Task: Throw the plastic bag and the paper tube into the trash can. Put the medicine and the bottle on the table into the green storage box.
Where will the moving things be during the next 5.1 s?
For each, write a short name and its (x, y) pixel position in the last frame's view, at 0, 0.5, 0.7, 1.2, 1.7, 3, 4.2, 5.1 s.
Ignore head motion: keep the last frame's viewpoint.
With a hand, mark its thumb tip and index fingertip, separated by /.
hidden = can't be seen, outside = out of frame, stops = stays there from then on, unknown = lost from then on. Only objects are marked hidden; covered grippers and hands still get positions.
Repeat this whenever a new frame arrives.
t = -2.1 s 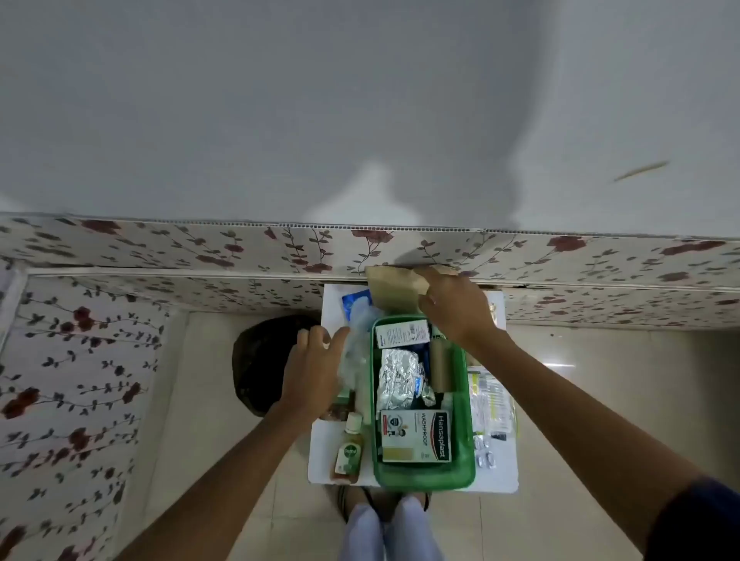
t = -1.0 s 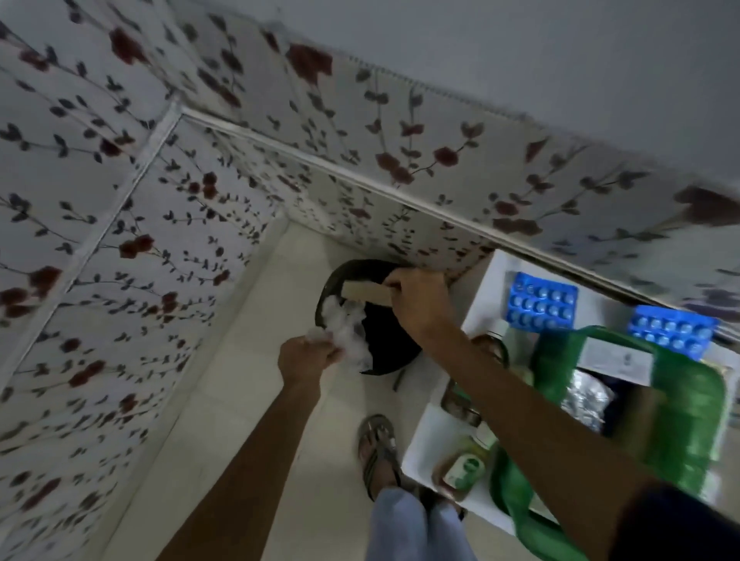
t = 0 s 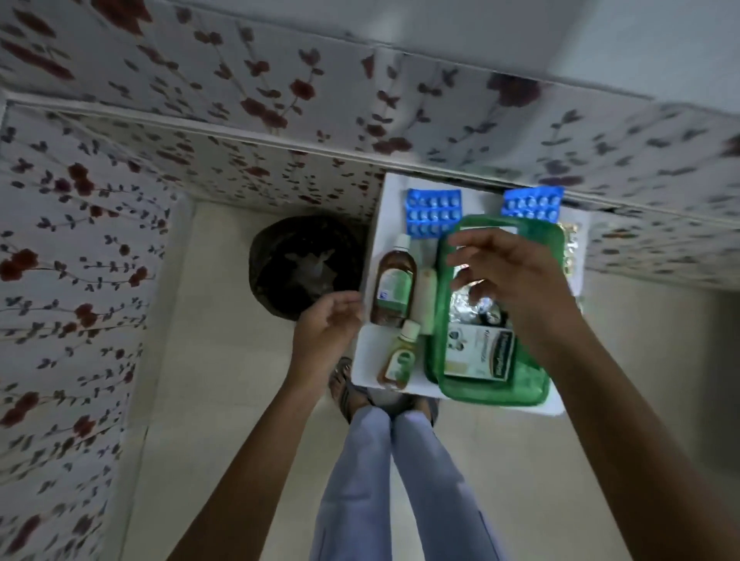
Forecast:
small amber bottle: (400, 359) (404, 356) (405, 357) (493, 350) (505, 376) stops
large brown bottle: (394, 285) (394, 285) (394, 285) (394, 285) (404, 278) (376, 283) (478, 321) (504, 316)
small silver blister pack: (547, 378) (547, 378) (546, 376) (541, 372) (622, 364) hidden hidden hidden
silver and yellow medicine packets: (566, 330) (566, 330) (566, 330) (566, 330) (566, 330) (536, 310) hidden (497, 294)
left hand: (360, 315)/(361, 297) (404, 362)/(391, 341) (409, 367)/(398, 348) (499, 365)/(493, 323) (427, 309)/(428, 280) (403, 296)/(381, 280) (434, 319)/(434, 296) (442, 209)/(442, 202)
right hand: (466, 257)/(451, 244) (569, 360)/(570, 352) (530, 371)/(560, 370) (515, 381)/(546, 371) (604, 361)/(622, 349) (544, 311)/(579, 275) (490, 316)/(486, 280) (579, 253)/(580, 249)

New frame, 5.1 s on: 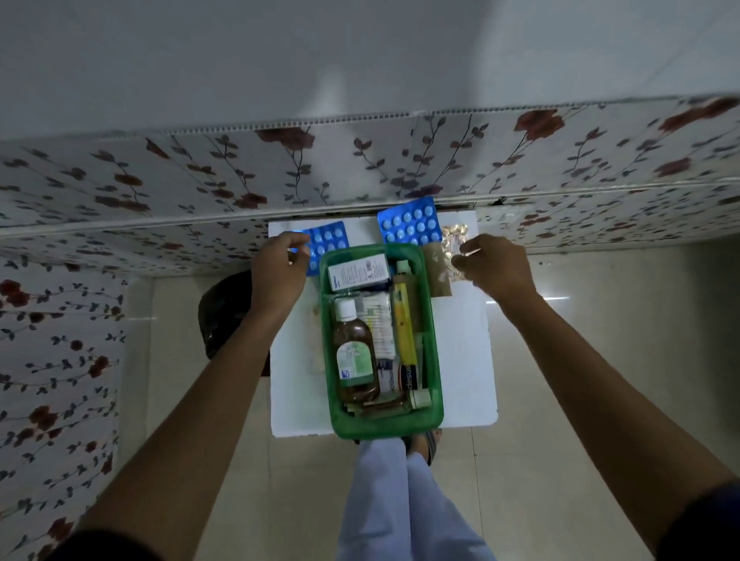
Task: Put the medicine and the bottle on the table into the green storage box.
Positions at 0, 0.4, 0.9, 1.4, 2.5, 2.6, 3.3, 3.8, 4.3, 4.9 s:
blue blister pack: (325, 244) (324, 243) (326, 246) (319, 249) (358, 349) (378, 374) (377, 392) stops
blue blister pack: (409, 222) (409, 222) (409, 222) (404, 221) (382, 422) (382, 422) hidden hidden hidden hidden
tan bandage roll: (437, 270) (434, 261) (387, 313) (380, 326) stops
gold blister pack: (456, 249) (456, 249) (456, 249) (456, 249) (456, 249) (456, 249) (444, 250) (437, 255) (365, 292) (312, 307)
left hand: (305, 247)/(310, 240) (317, 254)/(305, 228) (322, 257)/(303, 244) (320, 267)/(284, 249) (339, 343)/(338, 332) (359, 364)/(367, 344) (325, 322)/(316, 298) (330, 324)/(334, 303) (332, 325)/(332, 303) (309, 327)/(317, 326)
right hand: (452, 257)/(460, 251) (429, 266)/(453, 240) (397, 281)/(414, 248) (407, 228)/(438, 205) (419, 355)/(406, 346) (444, 330)/(432, 324) (441, 283)/(462, 261) (428, 262)/(447, 225) (396, 263)/(387, 239) (433, 331)/(441, 315)

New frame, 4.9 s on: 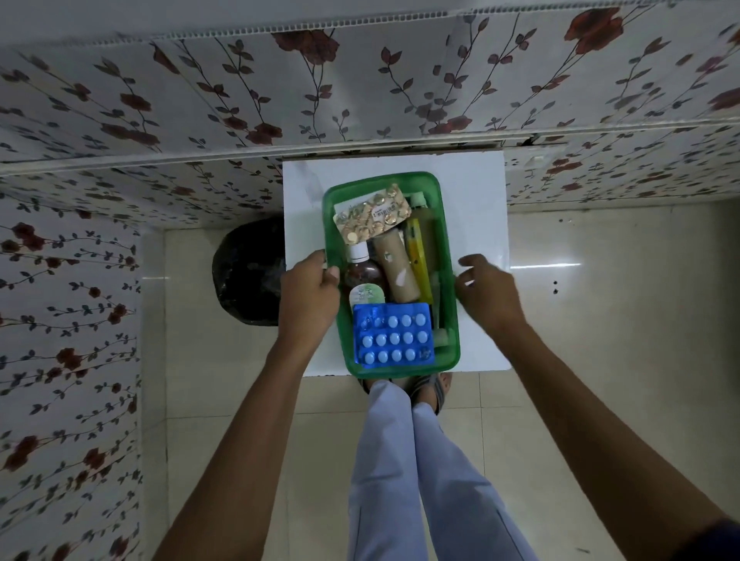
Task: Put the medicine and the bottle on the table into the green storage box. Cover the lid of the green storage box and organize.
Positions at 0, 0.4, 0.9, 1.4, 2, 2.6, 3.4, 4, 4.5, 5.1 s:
green storage box: (391, 274) (347, 265) (376, 268) (382, 274) (393, 271) (412, 264) (411, 259) (414, 262) (424, 266) (424, 266)
green lid with yellow label: hidden (436, 264) (420, 231) (403, 256) (396, 264) (410, 263) (409, 259) (409, 258) (426, 253) (482, 203)
left hand: (329, 267)/(337, 267) (286, 258)/(296, 246) (344, 254)/(348, 251) (334, 230)/(351, 224) (357, 245)/(355, 242) (373, 238)/(372, 237) (380, 250)/(357, 249) (380, 264)/(364, 258) (391, 248)/(376, 248) (320, 280)/(294, 265)
right hand: (455, 276)/(462, 261) (460, 268)/(466, 248) (388, 272)/(425, 236) (389, 270)/(422, 209) (385, 280)/(415, 220) (440, 231)/(450, 226) (434, 241)/(451, 230) (438, 265)/(461, 240) (445, 239)/(471, 226) (513, 204)/(524, 173)

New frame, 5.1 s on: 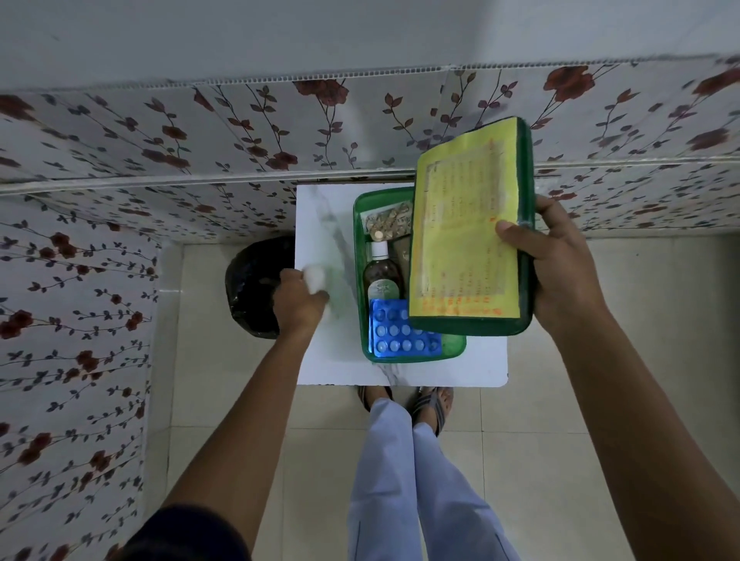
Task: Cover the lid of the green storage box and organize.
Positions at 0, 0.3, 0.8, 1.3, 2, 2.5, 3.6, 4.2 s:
white gauze roll: (314, 281) (391, 282) hidden hidden hidden hidden hidden hidden
green lid with yellow label: (471, 227) (514, 205) (446, 225) (416, 268) (409, 273) (409, 272) (407, 269) (412, 276)
left hand: (325, 293)/(302, 278) (403, 283)/(377, 251) (356, 250)/(355, 243) (370, 266)/(357, 256) (376, 272)/(367, 256) (378, 275)/(362, 257) (389, 304)/(365, 287) (390, 337)/(363, 317)
right hand: (497, 228)/(507, 201) (537, 211)/(547, 172) (475, 228)/(477, 185) (463, 258)/(465, 256) (446, 273)/(460, 286) (451, 273)/(462, 289) (433, 321)/(452, 291) (441, 348)/(448, 323)

